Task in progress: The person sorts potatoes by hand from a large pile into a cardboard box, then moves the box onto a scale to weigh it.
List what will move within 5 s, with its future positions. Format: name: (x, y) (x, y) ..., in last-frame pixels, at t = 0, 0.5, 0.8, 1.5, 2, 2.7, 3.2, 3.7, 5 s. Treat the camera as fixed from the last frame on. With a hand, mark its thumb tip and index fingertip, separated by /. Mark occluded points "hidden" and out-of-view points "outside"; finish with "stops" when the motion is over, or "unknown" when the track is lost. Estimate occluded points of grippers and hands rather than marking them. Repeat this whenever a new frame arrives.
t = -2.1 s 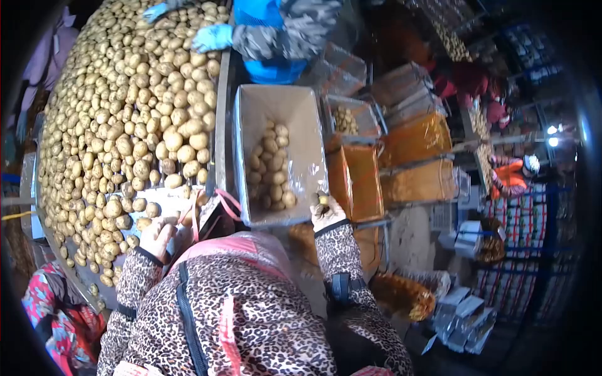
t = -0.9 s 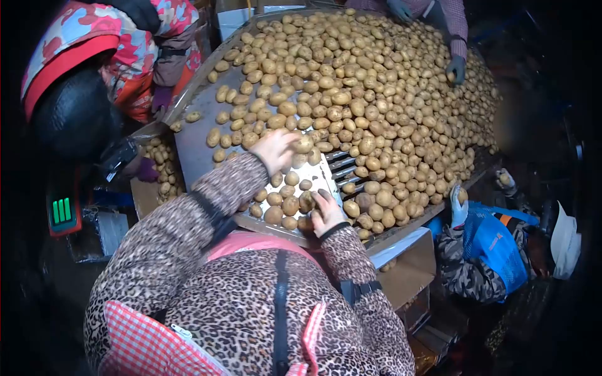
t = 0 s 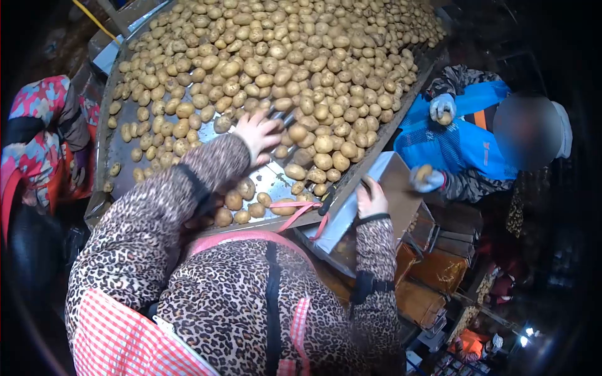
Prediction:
brownish potato: hidden hidden hidden hidden hidden (197, 214) (304, 228) hidden hidden
left hand: (266, 159)/(282, 137) (201, 208)/(201, 180) (227, 222)/(236, 201) (181, 224)/(179, 210) (215, 211)/(221, 194) (178, 208)/(200, 189) (294, 223)/(300, 192) (210, 186)/(217, 168) (187, 174)/(203, 179)
right hand: (359, 189)/(365, 175) (253, 187)/(253, 158) (309, 188)/(310, 171) (231, 221)/(215, 207) (366, 158)/(370, 147) (277, 202)/(271, 174) (303, 203)/(290, 185) (386, 198)/(382, 188) (282, 175)/(287, 147)

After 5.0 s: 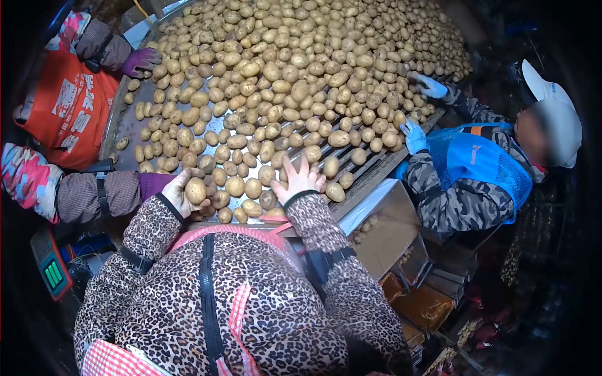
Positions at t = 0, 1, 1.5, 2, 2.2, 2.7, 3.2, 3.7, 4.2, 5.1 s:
round yellow potato: (196, 191) (277, 236) (362, 247) hidden hidden hidden hidden hidden hidden hidden
round yellow potato: hidden hidden hidden hidden hidden (332, 237) (326, 273) (330, 265) (330, 222) hidden
left hand: (186, 166)/(200, 174) (263, 206)/(262, 202) (242, 214)/(248, 197) (217, 223)/(222, 210) (208, 223)/(211, 211) (237, 221)/(242, 213) (330, 267)/(324, 263) (278, 254)/(292, 252) (197, 212)/(198, 193) (241, 214)/(256, 193)
right hand: (279, 185)/(290, 159) (290, 210)/(265, 194) (370, 253)/(377, 239) (298, 181)/(308, 165) (297, 180)/(309, 173) (349, 238)/(334, 224) (341, 272)/(335, 260) (348, 267)/(340, 251) (358, 220)/(333, 206) (351, 267)/(357, 263)

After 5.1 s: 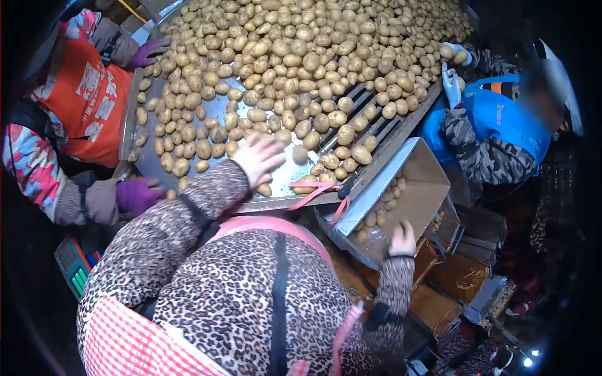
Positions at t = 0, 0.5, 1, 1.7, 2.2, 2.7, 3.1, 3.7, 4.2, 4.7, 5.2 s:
handful of small potatoes: hidden hidden (210, 202) (201, 191) (210, 179) (294, 156) (316, 178) (330, 177) (341, 166) (358, 172) (365, 161)
left hand: (271, 181)/(284, 155) (235, 182)/(239, 168) (209, 178)/(220, 177) (200, 169)/(209, 169) (211, 157)/(219, 155) (276, 151)/(283, 128) (220, 90)/(226, 76) (253, 74)/(252, 76) (305, 126)/(308, 110) (336, 96)/(341, 75) (353, 76)/(350, 71)
right hand: (395, 231)/(399, 226) (305, 167)/(308, 156) (261, 136)/(262, 112) (313, 74)/(308, 76) (304, 96)/(304, 82) (306, 134)/(283, 139) (341, 157)/(313, 159) (341, 157)/(325, 158) (347, 150)/(326, 144) (371, 158)/(352, 153) (387, 152)/(366, 145)

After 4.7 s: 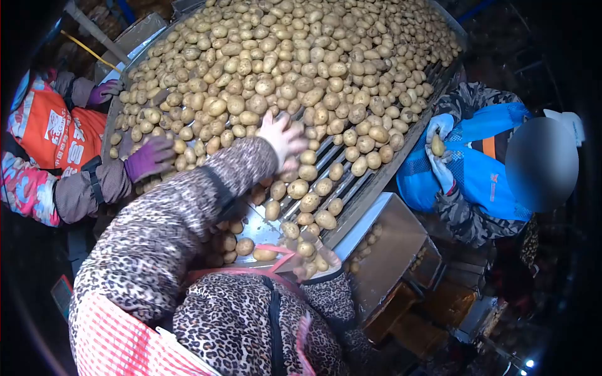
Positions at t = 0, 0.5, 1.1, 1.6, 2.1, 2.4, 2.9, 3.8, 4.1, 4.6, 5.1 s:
handful of small potatoes: (309, 259) (315, 254) (322, 257) (328, 271) (293, 277) (295, 284) (299, 296) (417, 294) hidden hidden hidden
pale yellow potato: hidden hidden hidden hidden hidden hidden hidden hidden (337, 267) (377, 315) hidden
left hand: (295, 166)/(302, 138) (315, 141)/(312, 134) (272, 120)/(280, 132) (340, 137)/(337, 132) (251, 180)/(261, 160) (217, 215)/(228, 193) (274, 161)/(274, 151) (280, 235)/(294, 228) (341, 265)/(354, 248) (332, 256)/(338, 251) (288, 278)/(300, 270)
right hand: (324, 245)/(306, 238) (341, 241)/(317, 236) (345, 245)/(320, 244) (345, 261)/(323, 257) (310, 260)/(283, 255) (314, 271)/(287, 264) (319, 283)/(302, 272) (429, 291)/(424, 292) (414, 280)/(408, 271) (389, 310)/(385, 305) (417, 312)/(413, 304)

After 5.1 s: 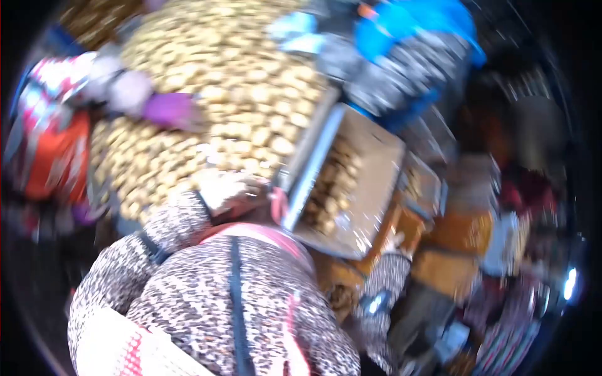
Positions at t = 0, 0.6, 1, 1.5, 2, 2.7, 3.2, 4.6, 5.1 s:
few small potatoes: hidden hidden hidden hidden (193, 232) (168, 233) (276, 190) hidden hidden
large yellow potato: hidden hidden hidden hidden hidden hidden hidden (226, 151) (237, 186)
left hand: (246, 202)/(257, 194) (169, 220)/(176, 212) (168, 214)/(174, 207) (175, 214)/(182, 207) (189, 210)/(199, 213) (164, 221)/(175, 205) (233, 175)/(256, 163) (188, 197)/(189, 179) (239, 185)/(239, 176)
right hand: (420, 230)/(412, 222) (211, 172)/(205, 151) (224, 151)/(228, 148) (220, 130)/(224, 122) (244, 114)/(248, 105) (198, 167)/(196, 146) (298, 172)/(273, 162) (224, 161)/(224, 134) (225, 204)/(232, 165)

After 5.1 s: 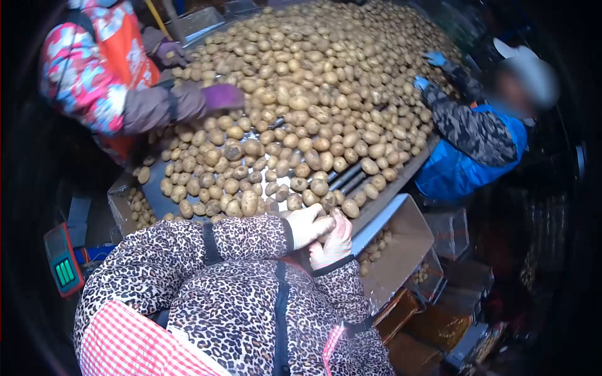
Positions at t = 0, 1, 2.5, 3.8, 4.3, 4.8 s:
left hand: (325, 226)/(321, 218) (255, 208)/(258, 203) (259, 202)/(261, 182) (245, 206)/(257, 186) (171, 207)/(171, 194) (200, 227)/(202, 214)
right hand: (308, 237)/(335, 209) (362, 147)/(372, 142) (360, 161)/(337, 161) (368, 212)/(372, 200) (349, 202)/(359, 183) (246, 186)/(240, 162)

